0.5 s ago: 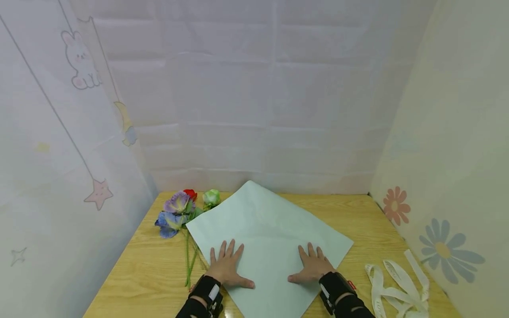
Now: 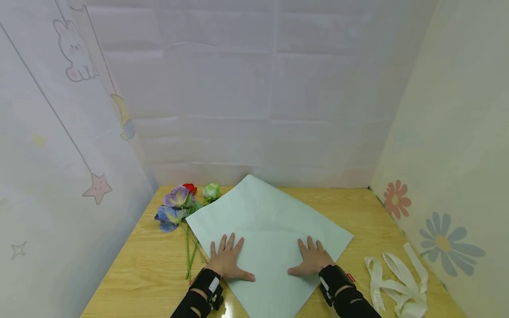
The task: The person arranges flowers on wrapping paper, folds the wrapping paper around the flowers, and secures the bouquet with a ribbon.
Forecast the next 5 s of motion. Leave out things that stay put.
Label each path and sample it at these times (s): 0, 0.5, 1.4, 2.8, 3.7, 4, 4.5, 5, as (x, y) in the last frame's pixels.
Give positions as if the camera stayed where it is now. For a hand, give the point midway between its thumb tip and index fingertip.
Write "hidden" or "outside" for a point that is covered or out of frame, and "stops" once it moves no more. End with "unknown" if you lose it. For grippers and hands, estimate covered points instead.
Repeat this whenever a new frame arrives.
blue artificial flower: (169, 217) (169, 217) (166, 214) (234, 171) (254, 196) (256, 197) (258, 194) (259, 190)
left hand: (253, 258) (238, 245) (188, 247) (236, 209) (262, 232) (265, 239) (263, 249) (262, 241)

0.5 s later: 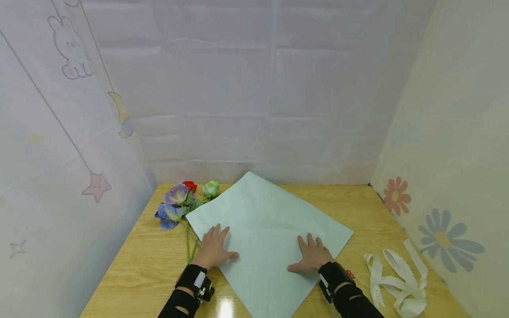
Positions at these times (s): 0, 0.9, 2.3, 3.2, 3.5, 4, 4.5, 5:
blue artificial flower: (169, 215) (166, 212) (233, 168) (254, 194) (256, 194) (258, 192) stops
left hand: (238, 243) (188, 245) (236, 207) (262, 229) (265, 236) (263, 247) (262, 238) (214, 213)

